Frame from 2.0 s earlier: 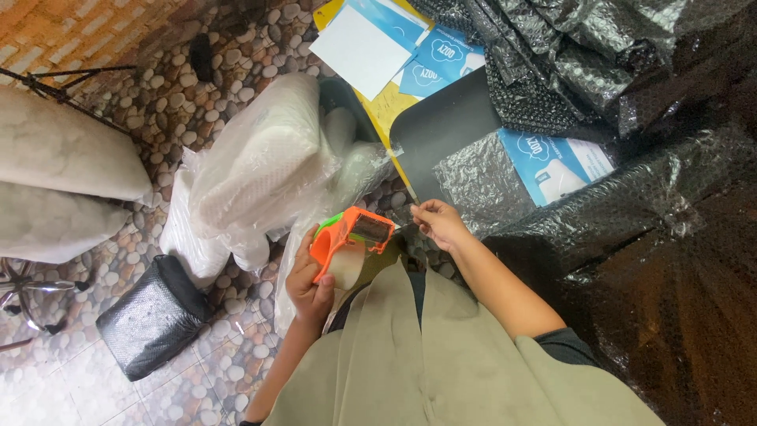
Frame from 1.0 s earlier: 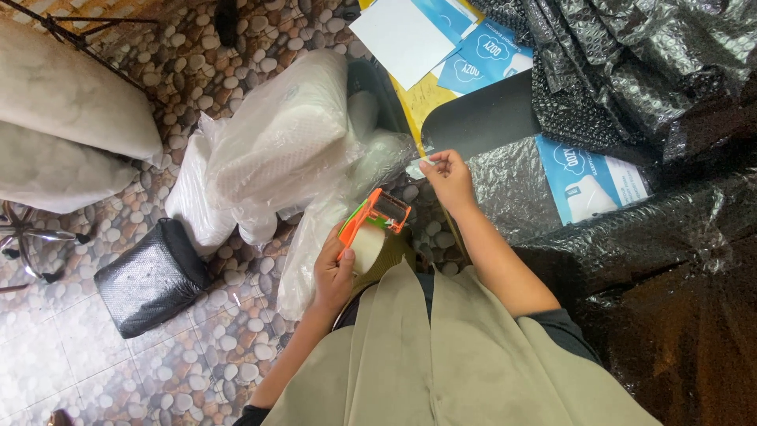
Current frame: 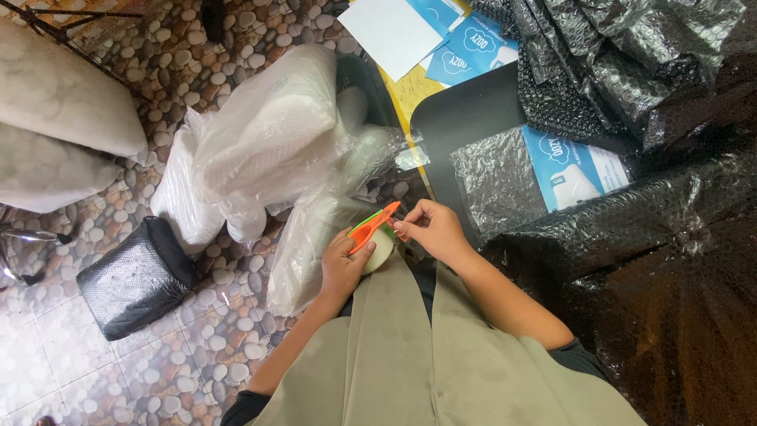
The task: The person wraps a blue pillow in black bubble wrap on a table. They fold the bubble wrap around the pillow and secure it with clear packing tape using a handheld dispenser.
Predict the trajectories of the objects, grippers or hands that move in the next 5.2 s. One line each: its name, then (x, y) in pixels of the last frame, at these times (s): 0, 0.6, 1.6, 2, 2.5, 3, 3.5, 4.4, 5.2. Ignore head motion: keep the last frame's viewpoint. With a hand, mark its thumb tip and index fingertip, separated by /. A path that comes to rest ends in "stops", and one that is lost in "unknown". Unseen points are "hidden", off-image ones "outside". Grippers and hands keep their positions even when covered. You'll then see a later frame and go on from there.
orange and green tape dispenser: (375, 232) (391, 235) (428, 239) (440, 238) (431, 219) (398, 195) (363, 166) (322, 156) (366, 169)
clear tape strip: hidden (438, 232) (467, 228) (467, 228) (455, 227) (435, 218) (418, 195) (409, 178) hidden
left hand: (374, 248)/(356, 260) (394, 253)/(372, 251) (412, 256)/(392, 261) (419, 262)/(398, 260) (406, 237)/(386, 239) (372, 205)/(362, 217) (332, 174)/(326, 188) (294, 161)/(289, 176) (347, 181)/(337, 188)
right hand: (399, 226)/(409, 225) (452, 217)/(465, 223) (461, 210)/(466, 212) (454, 225)/(459, 224) (446, 221)/(450, 215) (448, 212)/(453, 205) (429, 197)/(437, 191) (428, 176)/(434, 177) (388, 175)/(397, 169)

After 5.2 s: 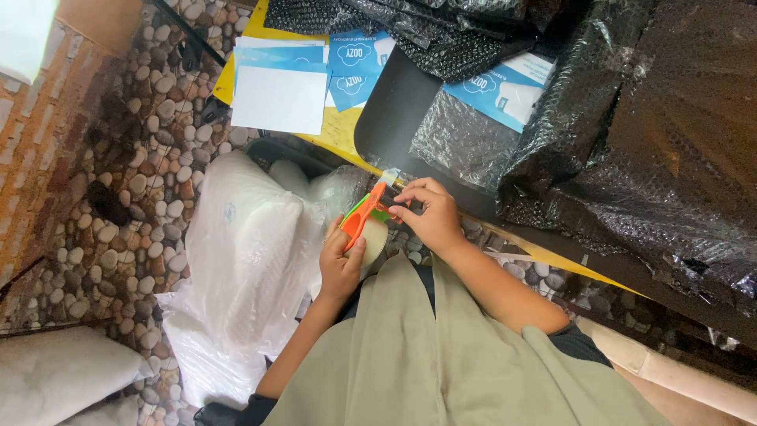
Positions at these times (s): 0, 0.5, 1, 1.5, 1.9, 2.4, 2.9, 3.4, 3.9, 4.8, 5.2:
orange and green tape dispenser: (367, 218) (375, 228) (392, 237) (397, 241) (400, 247) (389, 247) (330, 220) (342, 225) (359, 213) (383, 211) (426, 200)
clear tape strip: hidden hidden hidden (451, 237) (466, 215) (442, 221) (412, 225) (427, 195) hidden hidden hidden
left hand: (362, 239)/(358, 252) (373, 241)/(357, 256) (391, 255)/(369, 264) (398, 264)/(373, 263) (387, 266)/(365, 269) (375, 263)/(356, 266) (327, 260)/(303, 272) (329, 250)/(316, 266) (360, 238)/(344, 245) (393, 237)/(368, 243) (433, 225)/(401, 230)
right hand: (393, 208)/(396, 198) (405, 211)/(410, 212) (414, 229)/(423, 226) (457, 221)/(469, 221) (483, 203)/(495, 202) (454, 207)/(464, 210) (421, 212)/(431, 210) (425, 193)/(441, 181) (389, 197)/(393, 177) (423, 199)/(429, 196) (475, 205)/(481, 202)

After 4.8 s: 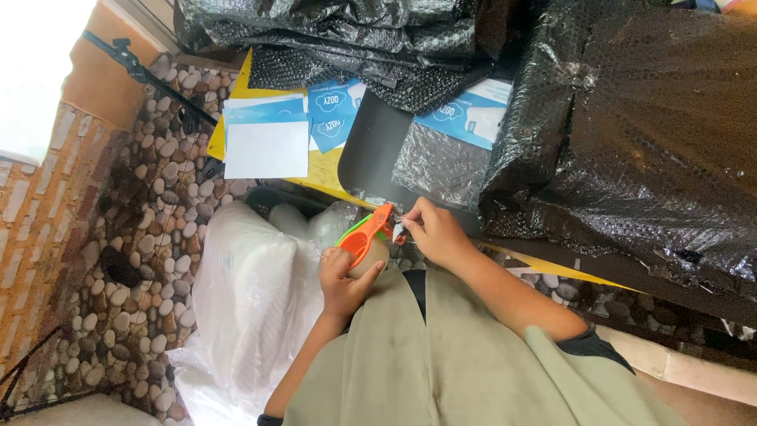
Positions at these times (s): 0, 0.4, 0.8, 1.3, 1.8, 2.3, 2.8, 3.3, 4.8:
orange and green tape dispenser: (369, 239) (409, 224) (485, 230) (509, 229) (501, 241) (455, 250) (421, 270) (401, 284) (387, 256)
clear tape strip: hidden (445, 217) (536, 227) (589, 225) (521, 237) (469, 244) (449, 243) (423, 272) hidden
left hand: (382, 263)/(359, 272) (418, 246)/(389, 256) (480, 257)/(455, 250) (500, 255)/(476, 256) (488, 264)/(460, 267) (452, 279)/(426, 286) (418, 297)/(392, 306) (405, 312)/(382, 320) (384, 282)/(374, 290)
right hand: (406, 223)/(412, 220) (455, 223)/(460, 220) (545, 219)/(560, 219) (618, 211)/(635, 213) (517, 218)/(527, 221) (462, 236)/(469, 233) (448, 228)/(457, 227) (422, 268)/(424, 262) (413, 236)/(416, 229)

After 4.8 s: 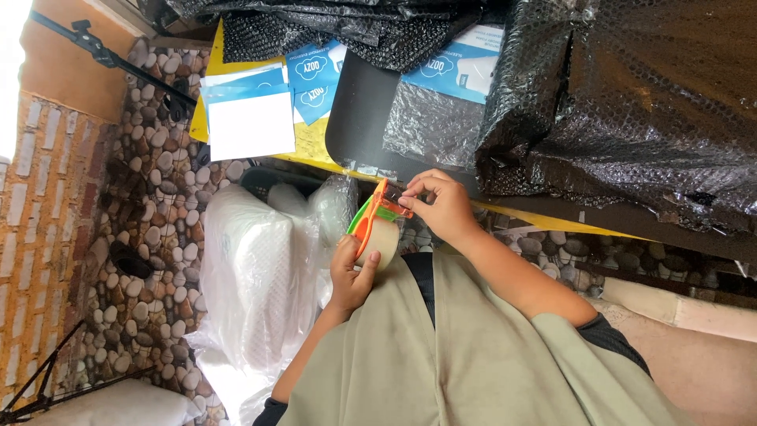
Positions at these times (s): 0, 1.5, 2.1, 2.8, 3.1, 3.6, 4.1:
orange and green tape dispenser: (377, 224) (402, 236) (396, 242) (384, 219) (371, 209) (354, 96) (375, 87)
clear tape strip: hidden (455, 192) (425, 227) (423, 226) (466, 199) (472, 195) (590, 218)
left hand: (376, 250)/(367, 259) (399, 262)/(373, 268) (399, 269)/(372, 281) (392, 256)/(365, 270) (370, 233)/(346, 253) (372, 129)/(345, 140) (388, 117)/(371, 92)
right hand: (402, 200)/(405, 193) (469, 172)/(477, 175) (420, 224)/(423, 222) (433, 216)/(437, 213) (466, 195)/(469, 190) (476, 205)/(486, 202) (589, 240)/(590, 235)

